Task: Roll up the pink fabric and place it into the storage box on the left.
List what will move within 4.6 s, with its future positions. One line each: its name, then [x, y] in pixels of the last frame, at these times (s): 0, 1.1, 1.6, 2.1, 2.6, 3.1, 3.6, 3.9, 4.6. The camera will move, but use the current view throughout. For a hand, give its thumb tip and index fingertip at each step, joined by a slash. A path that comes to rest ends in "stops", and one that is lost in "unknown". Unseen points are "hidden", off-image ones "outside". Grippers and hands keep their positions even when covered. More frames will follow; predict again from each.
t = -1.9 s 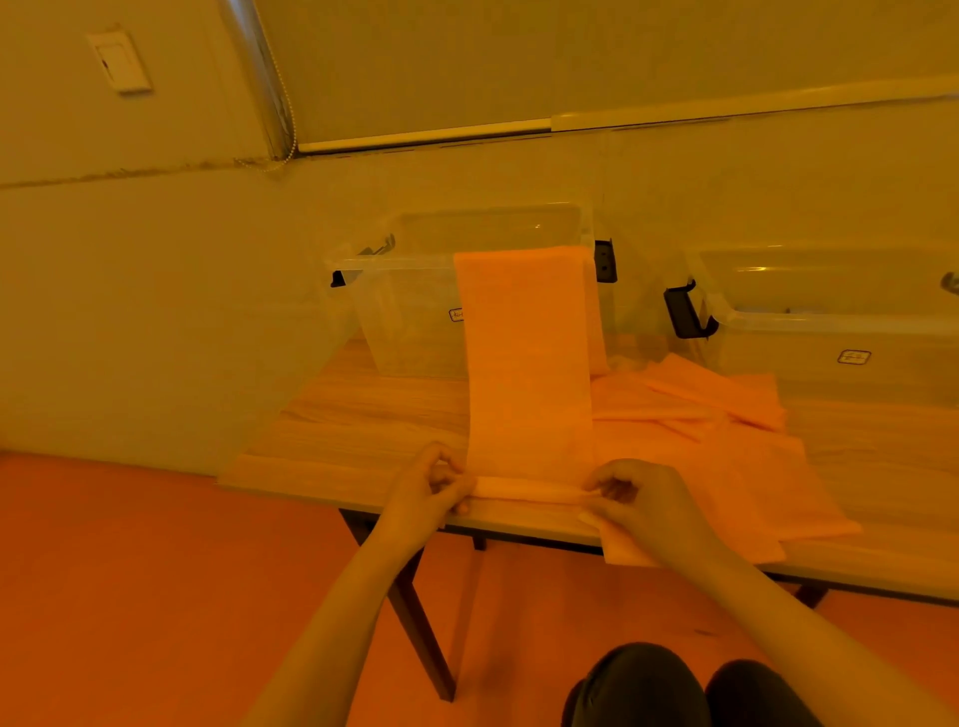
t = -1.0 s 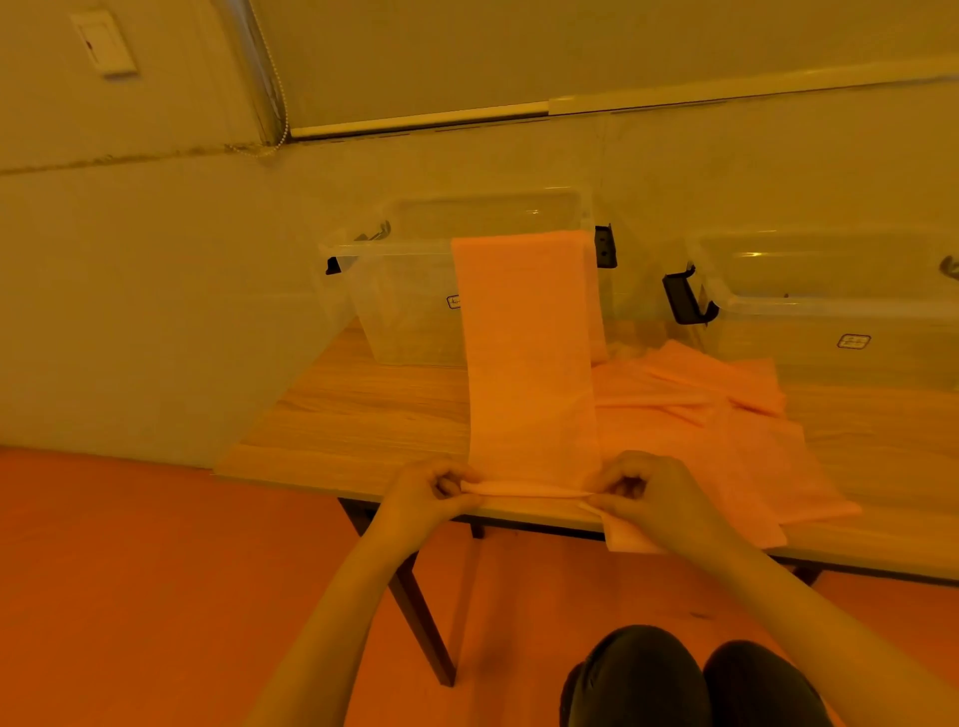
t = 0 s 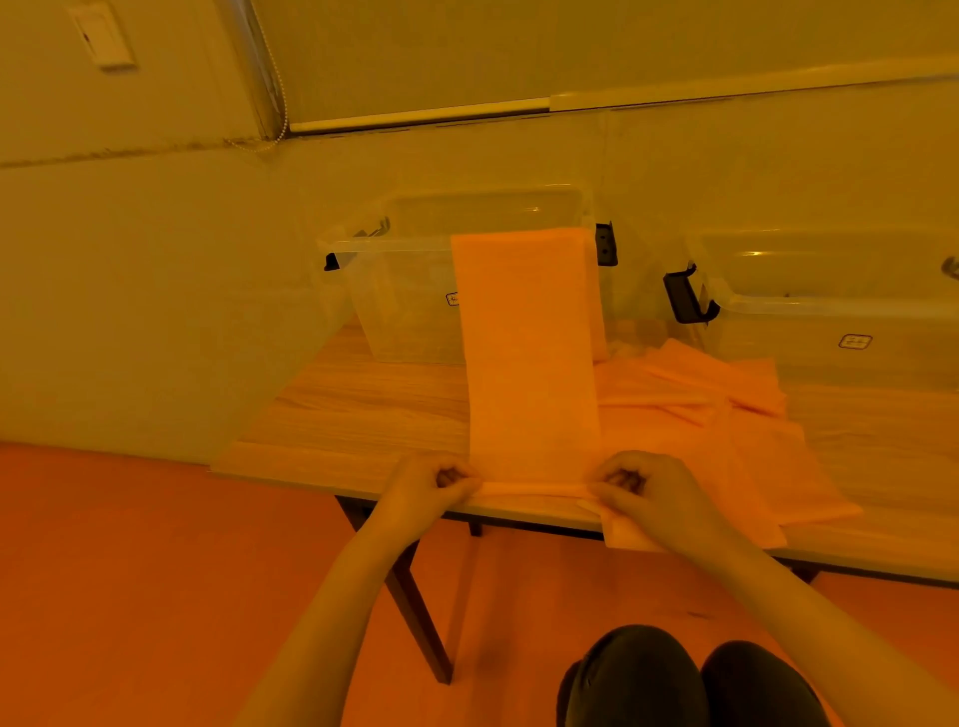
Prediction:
left hand: [479, 477]/[480, 480] [480, 471]/[486, 476] [479, 480]/[489, 475] [479, 466]/[484, 471] [477, 477]/[486, 468] [476, 466]/[481, 465] stops
right hand: [590, 484]/[586, 479] [597, 472]/[589, 464] [597, 482]/[584, 474] [596, 469]/[589, 466] [593, 477]/[586, 471] [596, 467]/[594, 459] stops

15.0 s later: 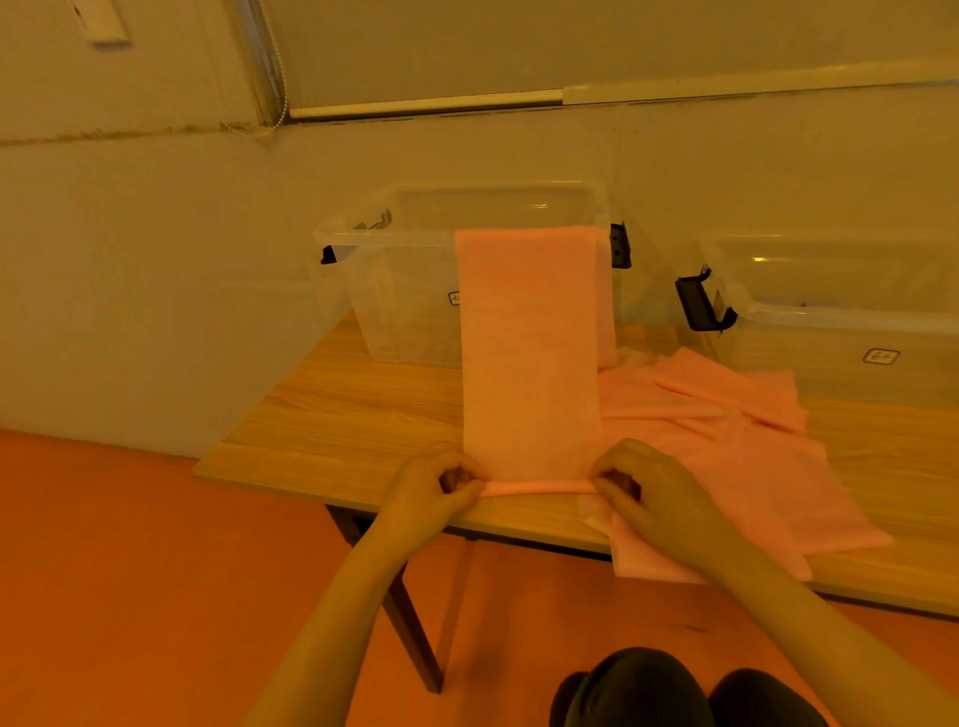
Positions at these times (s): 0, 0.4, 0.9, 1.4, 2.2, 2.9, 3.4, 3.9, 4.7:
long pink fabric strip: [530, 363] [532, 366] [533, 366] [532, 367] [534, 368] [537, 371] [540, 372] [548, 385] [545, 441]
left hand: [482, 483]/[488, 478] [484, 489]/[485, 487] [490, 491]/[489, 485] [487, 484]/[486, 480] [493, 496]/[487, 487] [495, 498]/[491, 487] [494, 495]/[484, 490] [487, 490]/[488, 485] [484, 485]/[483, 468]
right hand: [596, 480]/[588, 479] [593, 482]/[583, 475] [588, 492]/[582, 485] [591, 488]/[587, 487] [585, 499]/[585, 489] [585, 499]/[585, 488] [591, 491]/[587, 489] stops

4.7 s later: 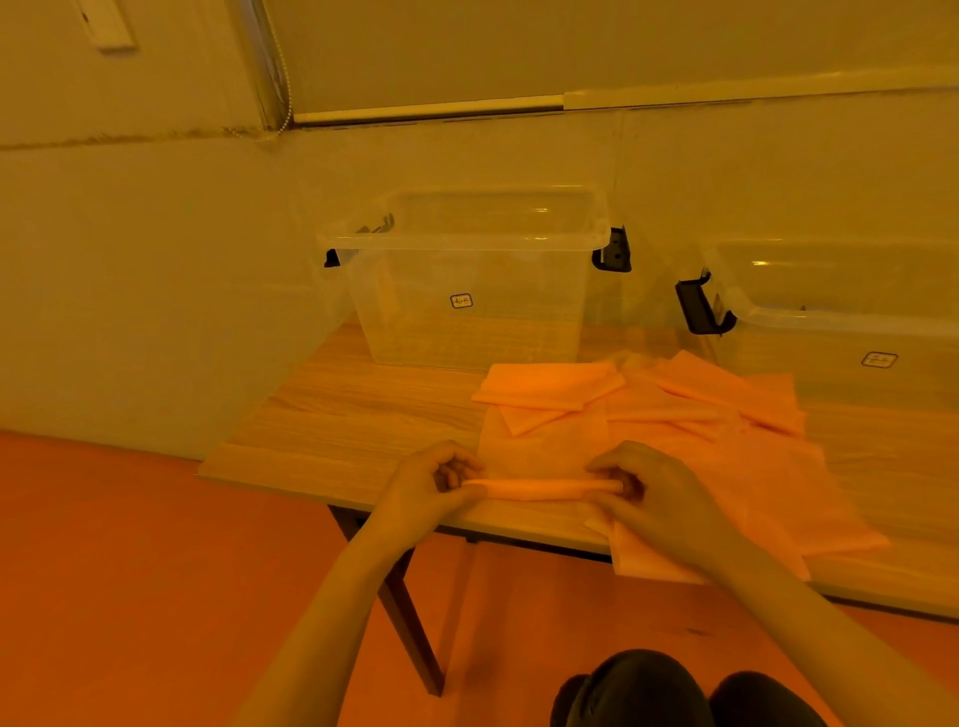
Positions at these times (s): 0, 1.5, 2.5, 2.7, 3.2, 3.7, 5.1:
left hand: [485, 486]/[483, 469] [491, 463]/[484, 452] [504, 458]/[504, 441] [504, 452]/[502, 439] [501, 453]/[505, 444] [500, 450]/[503, 441] [509, 459]/[509, 448]
right hand: [588, 493]/[581, 469] [604, 480]/[600, 464] [618, 466]/[617, 450] [619, 465]/[616, 446] [618, 459]/[618, 448] [614, 465]/[616, 450] [617, 458]/[617, 450]

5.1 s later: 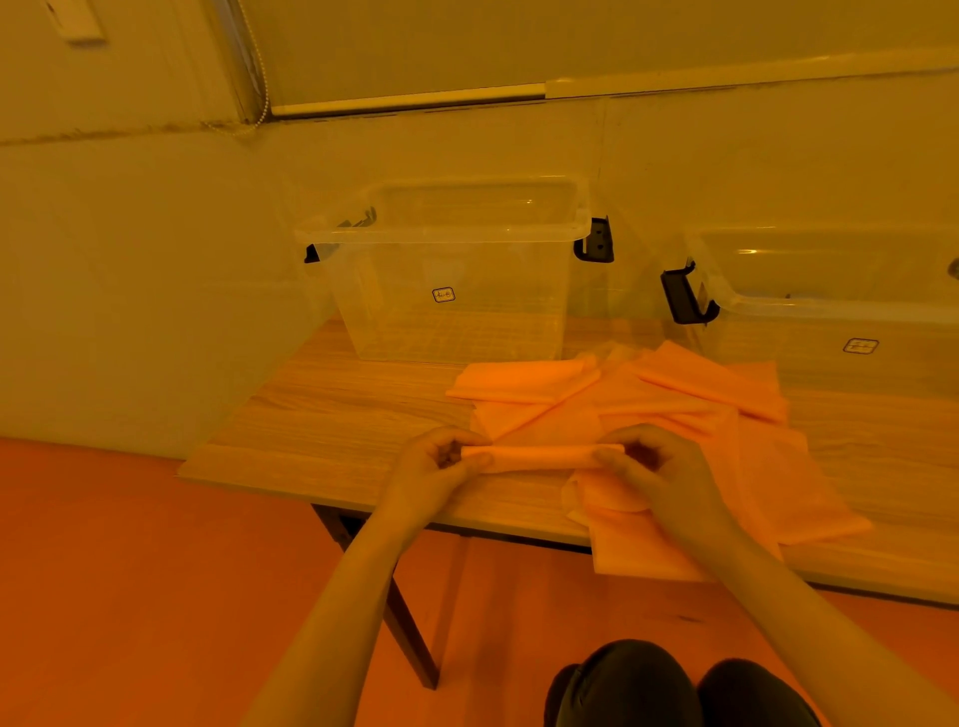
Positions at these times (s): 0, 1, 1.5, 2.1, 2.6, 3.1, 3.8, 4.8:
long pink fabric strip: [533, 426] [531, 428] [532, 428] [528, 407] [533, 365] [535, 387] [536, 398] [537, 405]
left hand: [492, 454]/[492, 443] [480, 446]/[485, 439] [485, 447]/[485, 434] [475, 411]/[474, 396] [476, 320]/[471, 303] [488, 350]/[482, 334] [496, 369]/[494, 355] [496, 376]/[485, 359]
right hand: [599, 450]/[598, 443] [590, 460]/[589, 429] [593, 465]/[598, 445] [592, 420]/[593, 404] [600, 320]/[605, 293] [586, 339]/[591, 320] [594, 365]/[598, 351] [592, 372]/[598, 356]

